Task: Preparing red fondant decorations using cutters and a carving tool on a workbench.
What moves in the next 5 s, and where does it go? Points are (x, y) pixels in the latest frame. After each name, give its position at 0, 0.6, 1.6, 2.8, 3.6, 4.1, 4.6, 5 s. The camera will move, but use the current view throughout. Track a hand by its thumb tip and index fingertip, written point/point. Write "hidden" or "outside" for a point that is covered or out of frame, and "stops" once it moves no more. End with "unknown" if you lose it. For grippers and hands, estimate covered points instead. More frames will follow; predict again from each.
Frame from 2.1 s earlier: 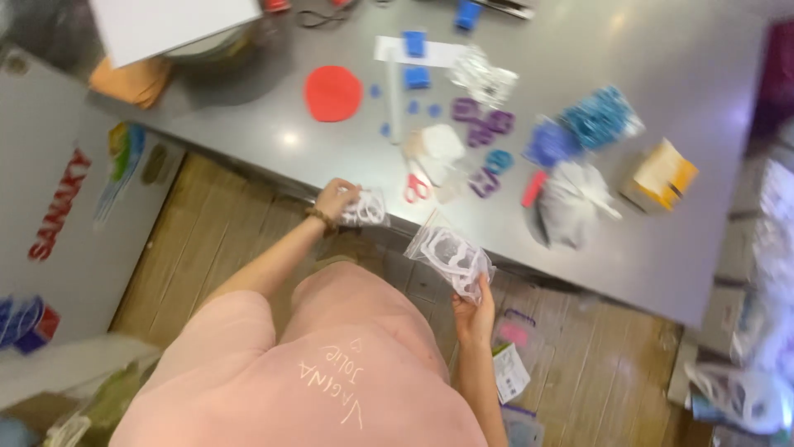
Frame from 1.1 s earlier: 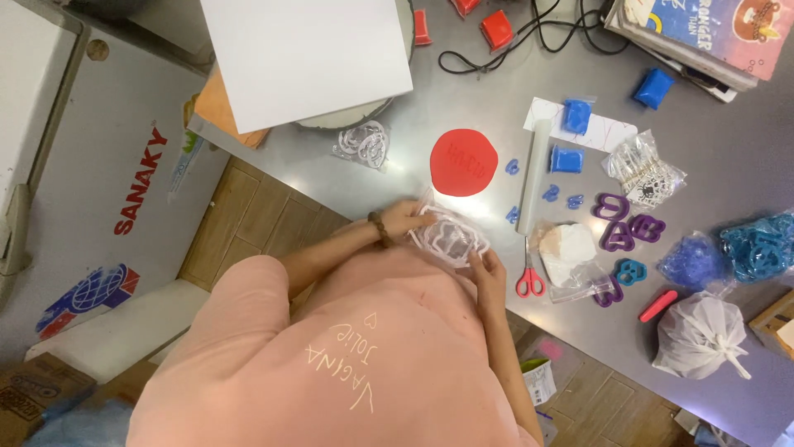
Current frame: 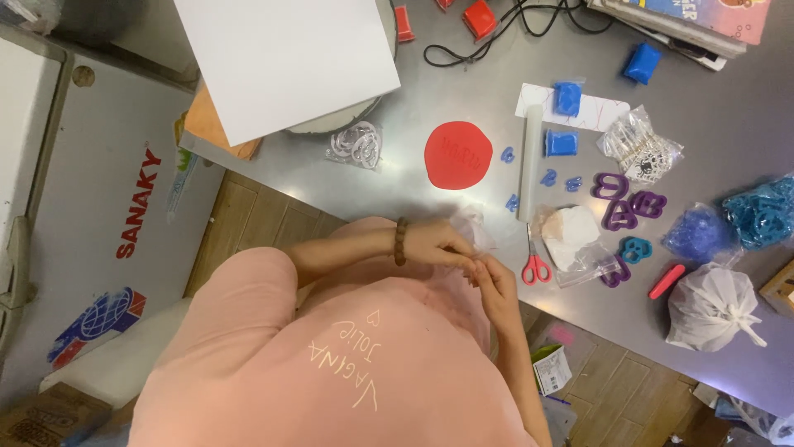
large clear zip bag: (469, 233) (494, 256) (501, 239) (477, 223) (520, 243) (486, 253) stops
white pointed plaque cutter: hidden (488, 225) (462, 164) (427, 113) stops
white scalloped oblong cutter: hidden hidden hidden hidden (458, 207) (443, 203) (452, 180) (453, 169)
white notched plaque cutter: hidden hidden hidden hidden (442, 204) (391, 192) (381, 196) (381, 196)
white wavy ornate cutter: hidden hidden hidden hidden (536, 252) (519, 259) stops
left hand: (469, 269)/(462, 270) (452, 226)/(465, 237) (459, 148)/(446, 163) (454, 205)/(444, 198) (441, 221)/(462, 184) (388, 183)/(374, 183) (443, 163)/(440, 159) (439, 154)/(437, 150)
right hand: (475, 264)/(468, 276) (570, 276)/(554, 218) (543, 253)/(537, 245) (515, 234)/(512, 220) (581, 254)/(599, 250) (456, 225)/(458, 215) (495, 174)/(482, 177) (482, 177)/(484, 170)

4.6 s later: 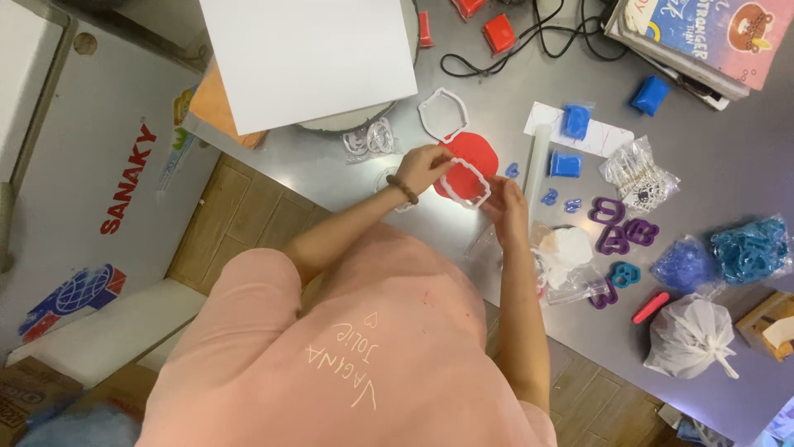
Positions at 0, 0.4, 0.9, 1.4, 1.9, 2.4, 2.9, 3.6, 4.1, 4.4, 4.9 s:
large clear zip bag: (491, 252) (491, 252) (491, 252) (491, 252) (491, 252) (535, 269) (603, 250) (619, 222) stops
white scalloped oblong cutter: (464, 183) (465, 171) (465, 171) (494, 173) (571, 196) stops
white wavy ornate cutter: (529, 268) (529, 268) (529, 268) (529, 268) (529, 268) (519, 267) (488, 184) (457, 179) (461, 170) stops
left hand: (454, 164)/(451, 160) (450, 154)/(447, 150) (445, 150)/(445, 146) (463, 162)/(464, 154) (467, 233)/(469, 231) (497, 252)/(497, 241) (461, 193)/(455, 177) (456, 182)/(453, 170) (431, 174)/(446, 152) (439, 160)/(447, 152) (419, 142)/(423, 138)
right hand: (505, 181)/(491, 182) (490, 182)/(493, 175) (492, 184)/(496, 177) (515, 182)/(522, 174) (575, 229)/(587, 225) (533, 275)/(549, 273) (602, 288)/(621, 294) (470, 194)/(474, 191) (477, 188)/(486, 186) (474, 184)/(482, 183) (501, 181)/(495, 190)

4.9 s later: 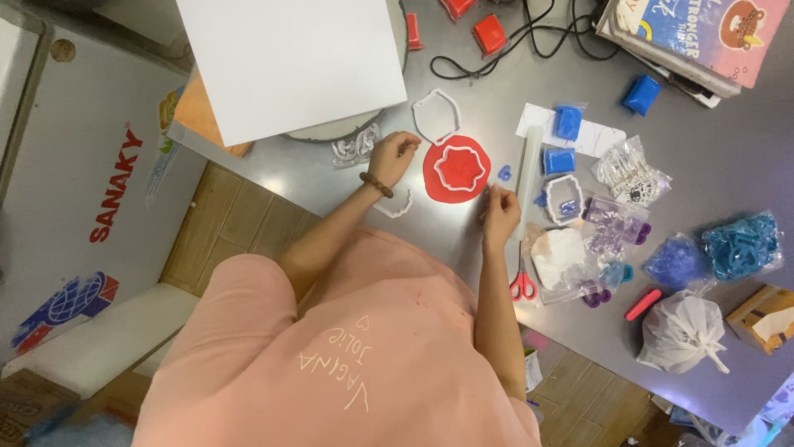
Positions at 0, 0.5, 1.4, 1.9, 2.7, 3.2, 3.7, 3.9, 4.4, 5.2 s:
white pointed plaque cutter: (435, 115) (434, 117) (462, 161) (466, 166) (465, 163) (476, 158) (381, 227) (392, 216) (399, 211) (399, 211)
white notched plaque cutter: (392, 200) (392, 200) (392, 200) (392, 200) (392, 200) (392, 200) (426, 195) (446, 197) (454, 173) (463, 166)
white wavy ornate cutter: (459, 168) (468, 169) (477, 240) stops
left hand: (413, 146)/(417, 142) (422, 105)/(410, 102) (439, 159)/(445, 159) (457, 188)/(479, 137) (448, 182)/(485, 118) (463, 182)/(483, 107) (375, 245)/(386, 197) (385, 234)/(402, 192) (440, 167)/(427, 169) (438, 140)/(433, 142)
right hand: (496, 184)/(491, 193) (481, 182)/(484, 188) (489, 245)/(491, 257) (486, 246)/(490, 259) (483, 252)/(488, 264) (444, 230)/(452, 216) (436, 204)/(432, 199) (472, 191)/(459, 192) (479, 177)/(486, 187) (493, 182)/(489, 193)

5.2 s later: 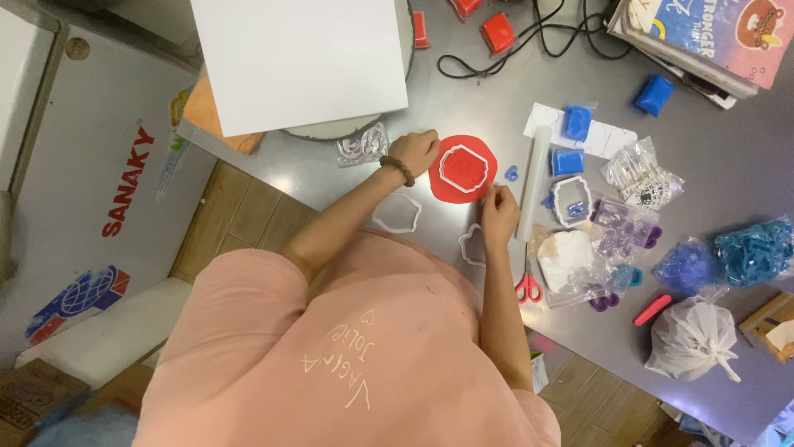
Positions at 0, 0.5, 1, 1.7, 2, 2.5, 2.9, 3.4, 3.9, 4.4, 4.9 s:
white scalloped oblong cutter: (572, 201) (572, 201) (583, 194) (466, 168) (466, 168) (466, 168) (465, 168) (462, 166) (462, 166) (457, 166) (456, 132)
white notched plaque cutter: (463, 169) (464, 165) (419, 94) stops
white wavy ornate cutter: (474, 245) (474, 245) (474, 245) (474, 245) (474, 245) (474, 245) (474, 245) (481, 250) (483, 237) (480, 265) (482, 246)
left hand: (437, 142)/(433, 145) (450, 181)/(478, 136) (428, 126)/(426, 73) (451, 165)/(445, 146) (447, 153)/(438, 151) (449, 180)/(475, 128) (448, 182)/(474, 127) (411, 185)/(418, 114) (406, 194)/(417, 147) (450, 183)/(472, 124) (452, 144)/(471, 129)
right hand: (493, 185)/(489, 196) (530, 226)/(531, 234) (564, 205)/(603, 193) (490, 175)/(487, 184) (491, 175)/(494, 186) (503, 210)/(504, 211) (502, 228)/(503, 228) (473, 261)/(496, 241) (468, 247)/(505, 222) (464, 273)/(503, 253) (499, 259)/(521, 233)

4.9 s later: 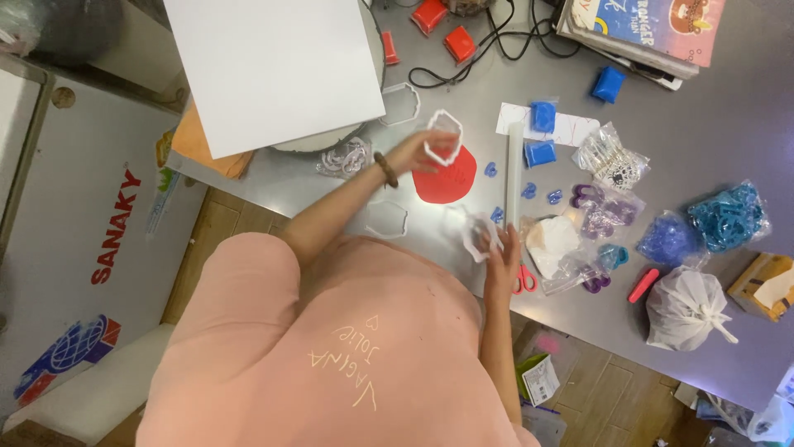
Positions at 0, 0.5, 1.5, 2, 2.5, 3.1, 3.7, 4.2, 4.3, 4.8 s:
white pointed plaque cutter: (386, 221) (386, 221) (386, 221) (386, 221) (403, 213) (588, 281) (672, 230) (652, 220) stops
white scalloped oblong cutter: (443, 138) (460, 203) (534, 270) (527, 247) (646, 242) (662, 181) stops
white notched plaque cutter: (398, 104) (398, 104) (416, 111) (539, 236) (646, 242) (662, 246) stops
white wavy ornate cutter: (480, 237) (473, 225) (529, 274) (521, 256) (640, 245) stops
left hand: (440, 149)/(456, 134) (450, 200)/(455, 186) (416, 132)/(406, 92) (520, 238)/(519, 238) (410, 235)/(409, 188) (587, 280)/(595, 248) (532, 276)/(568, 260) (497, 251)/(512, 228) (475, 237)/(488, 212) (451, 196)/(451, 150)
right hand: (497, 250)/(514, 225) (479, 231)/(496, 208) (549, 268)/(543, 257) (536, 246)/(553, 222) (653, 240)/(664, 237) (578, 274)/(573, 262) (692, 244)/(705, 236) (604, 287)/(613, 280) (590, 286)/(598, 277) (521, 302)/(529, 294)

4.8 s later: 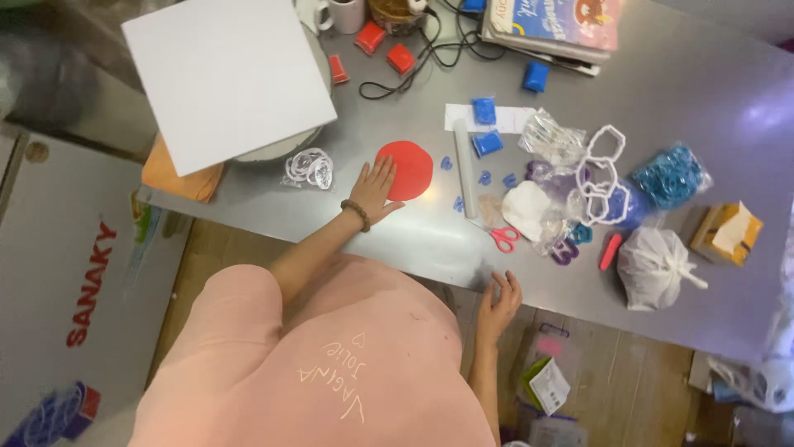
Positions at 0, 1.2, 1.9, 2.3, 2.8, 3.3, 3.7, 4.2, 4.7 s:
small clear plastic sheet: hidden outside outside outside outside outside outside outside (538, 389)
left hand: (403, 204)/(393, 163) (433, 239)/(432, 204) outside outside outside outside outside outside (544, 386)/(554, 377)
right hand: (491, 284)/(496, 275) outside outside outside outside outside outside outside (532, 414)/(538, 412)

